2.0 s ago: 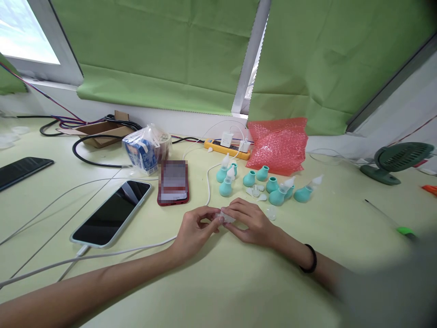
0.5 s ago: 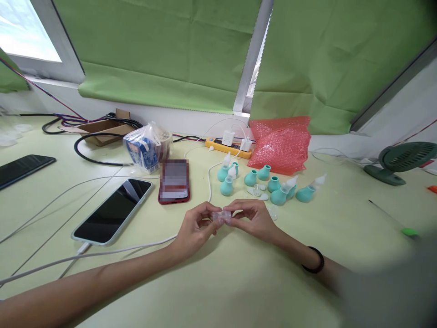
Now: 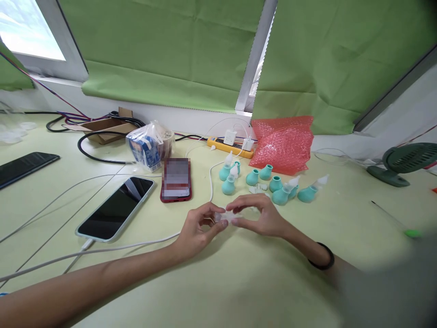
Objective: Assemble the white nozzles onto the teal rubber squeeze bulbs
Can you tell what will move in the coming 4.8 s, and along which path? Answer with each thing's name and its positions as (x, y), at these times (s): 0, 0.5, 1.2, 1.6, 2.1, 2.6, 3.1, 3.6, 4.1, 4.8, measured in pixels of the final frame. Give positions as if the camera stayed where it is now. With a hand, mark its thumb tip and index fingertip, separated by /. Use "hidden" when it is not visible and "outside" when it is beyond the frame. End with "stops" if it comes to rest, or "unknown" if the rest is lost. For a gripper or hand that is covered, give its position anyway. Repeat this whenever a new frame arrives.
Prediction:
teal rubber squeeze bulb: (253, 179) (253, 179) (253, 179) (251, 177) (251, 218) (243, 220) (255, 231) (255, 240) (248, 237) (214, 228)
clear plastic connector: (223, 217) (224, 217) (224, 218) (244, 287) (236, 244) (222, 217) (232, 225) (234, 236) (229, 226) (224, 219)
clear plastic connector: (258, 190) (256, 197) (252, 213) stops
white pointed nozzle: (252, 190) (252, 190) (252, 190) (252, 190) (252, 190) (252, 190) (252, 190) (252, 190) (252, 190) (242, 188)
left hand: (228, 221)/(226, 216) (230, 223)/(224, 216) (230, 221)/(227, 218) (247, 295)/(251, 284) (237, 248)/(235, 238) (227, 219)/(227, 216) (239, 231)/(238, 224) (239, 241)/(243, 237) (239, 235)/(240, 226) (228, 223)/(233, 220)

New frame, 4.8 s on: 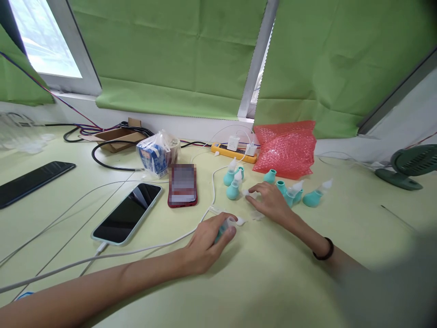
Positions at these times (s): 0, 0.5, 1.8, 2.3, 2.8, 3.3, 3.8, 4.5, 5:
teal rubber squeeze bulb: (221, 231) (222, 238) (224, 243) (256, 181) (248, 180) stops
clear plastic connector: (231, 223) (235, 233) (235, 237) (261, 172) (253, 172) stops
clear plastic connector: (257, 215) (257, 215) (257, 215) (257, 215) (257, 215) (257, 215) (257, 218) (242, 227) (243, 227)
white pointed nozzle: (247, 193) (245, 227) (244, 234) (264, 166) (255, 167) stops
left hand: (235, 227)/(239, 224) (240, 237)/(241, 234) (240, 243)/(242, 236) (229, 232)/(237, 227) (226, 230)/(233, 230) (230, 236)/(233, 229) (231, 228)/(235, 225) (234, 228)/(241, 225) (232, 230)/(243, 223)
right hand: (247, 196)/(248, 195) (253, 232)/(249, 232) (248, 238)/(244, 238) (268, 159)/(269, 166) (260, 166)/(260, 166) (253, 224)/(244, 214) (264, 222)/(256, 220) (239, 224)/(237, 230) (239, 223)/(240, 233)

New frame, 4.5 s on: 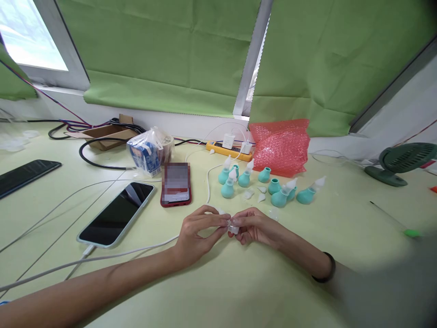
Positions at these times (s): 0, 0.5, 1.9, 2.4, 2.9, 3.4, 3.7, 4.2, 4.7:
teal rubber squeeze bulb: (274, 186) (274, 186) (274, 186) (274, 186) (274, 186) (274, 186) (273, 186) (272, 186) (265, 203)
clear plastic connector: (234, 227) (235, 227) (232, 225) (230, 229) (230, 230) (232, 225) (231, 223) (230, 231) (222, 219)
left hand: (227, 228)/(234, 225) (225, 230)/(236, 222) (227, 227)/(230, 219) (232, 230)/(228, 230) (228, 223)/(226, 227) (231, 223)/(225, 225) (230, 221)/(237, 222) (232, 232)/(236, 230) (227, 225)/(226, 217)
right hand: (232, 223)/(230, 230) (232, 222)/(233, 232) (234, 225)/(229, 225) (233, 233)/(228, 231) (232, 229)/(228, 231) (232, 217)/(229, 217) (257, 186)/(255, 182) (276, 186)/(278, 185) (271, 205)/(273, 205)

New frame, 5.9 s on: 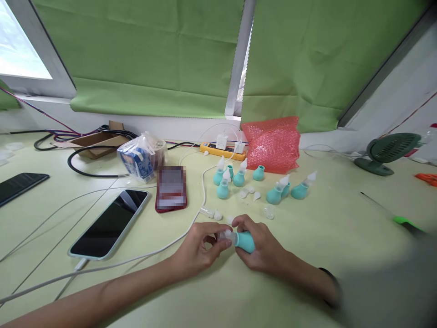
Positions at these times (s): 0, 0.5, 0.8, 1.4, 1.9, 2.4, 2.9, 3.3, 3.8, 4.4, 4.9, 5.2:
teal rubber squeeze bulb: (244, 241) (248, 250) (254, 237) (257, 235) (253, 245) (250, 245) (273, 201) (267, 177) (268, 182) stops
teal rubber squeeze bulb: (230, 171) (230, 171) (230, 171) (230, 171) (230, 171) (230, 171) (230, 171) (230, 171) (230, 171) (230, 170) (246, 168) (246, 201)
clear plastic connector: (228, 237) (233, 250) (238, 233) (240, 230) (237, 242) (236, 243) (272, 185) (271, 168) (274, 171) stops
clear plastic connector: (207, 212) (207, 212) (207, 212) (207, 212) (207, 212) (207, 212) (210, 217) (212, 220) (215, 224) (215, 225) (214, 224) (217, 231)
white pointed nozzle: (218, 215) (218, 215) (218, 215) (225, 228) (225, 238) (225, 239) (270, 174) (273, 162) (276, 167) stops
left hand: (232, 240)/(235, 239) (233, 257)/(242, 248) (220, 219)/(229, 205) (235, 242)/(231, 226) (235, 250)/(234, 246) (235, 248)/(237, 247) (228, 223)/(232, 205) (213, 221)/(219, 216) (217, 230)/(221, 227) (222, 234)/(226, 214) (221, 233)/(226, 210) (227, 245)/(226, 224)
right hand: (242, 243)/(233, 228) (242, 270)/(232, 248) (236, 248)/(238, 242) (244, 240)/(239, 232) (239, 253)/(234, 248) (237, 252)/(235, 249) (265, 194)/(265, 191) (268, 170)/(271, 167) (269, 169)/(270, 166) (232, 170)/(229, 167) (252, 169)/(250, 165) (250, 199)/(249, 198)

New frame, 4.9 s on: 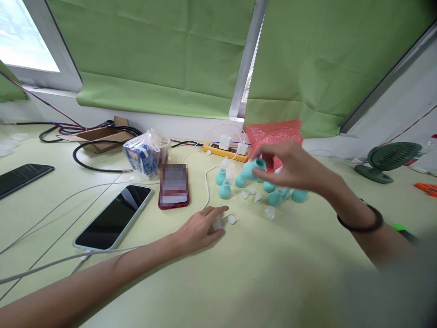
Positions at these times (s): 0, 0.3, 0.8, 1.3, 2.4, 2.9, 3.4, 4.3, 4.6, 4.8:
teal rubber squeeze bulb: (251, 169) (249, 202) (233, 201) stops
clear plastic connector: (217, 222) (220, 229) (219, 236) (225, 235) (235, 243) (232, 240) stops
left hand: (223, 232)/(229, 210) (229, 243)/(228, 223) (229, 252)/(232, 229) (216, 236)/(230, 232) (230, 248)/(239, 240) (231, 245)/(233, 239) (229, 247)/(230, 237) (230, 243)/(231, 245) stops
right hand: (257, 170)/(255, 166) (253, 200)/(252, 199) (240, 198)/(239, 190) (247, 199)/(243, 194) (249, 204)/(248, 206) (234, 236)/(230, 237) (235, 239)/(231, 240) (238, 242)/(232, 242) stops

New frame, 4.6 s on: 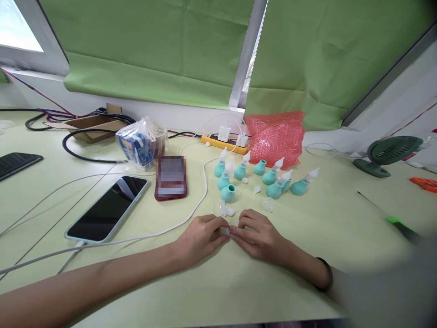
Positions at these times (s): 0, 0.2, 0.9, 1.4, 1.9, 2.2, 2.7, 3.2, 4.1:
teal rubber squeeze bulb: (228, 193) (228, 193) (228, 193) (228, 193) (231, 192) (241, 199) (249, 206) (256, 216) (249, 228)
clear plastic connector: (225, 231) (226, 231) (226, 230) (233, 230) (233, 229) (231, 230) (230, 218) (232, 217) (234, 230)
left hand: (228, 235)/(228, 232) (228, 234)/(229, 234) (227, 234)/(228, 231) (228, 234)/(229, 235) (228, 234)/(229, 234) (228, 235)/(230, 232) (224, 226)/(228, 222) (231, 223)/(234, 214) (231, 234)/(242, 227)
right hand: (235, 234)/(230, 235) (235, 236)/(229, 236) (235, 236)/(228, 234) (247, 202)/(242, 191) (232, 200)/(234, 189) (242, 207)/(243, 193) (246, 214)/(250, 203) (251, 223)/(249, 212) (239, 240)/(238, 233)

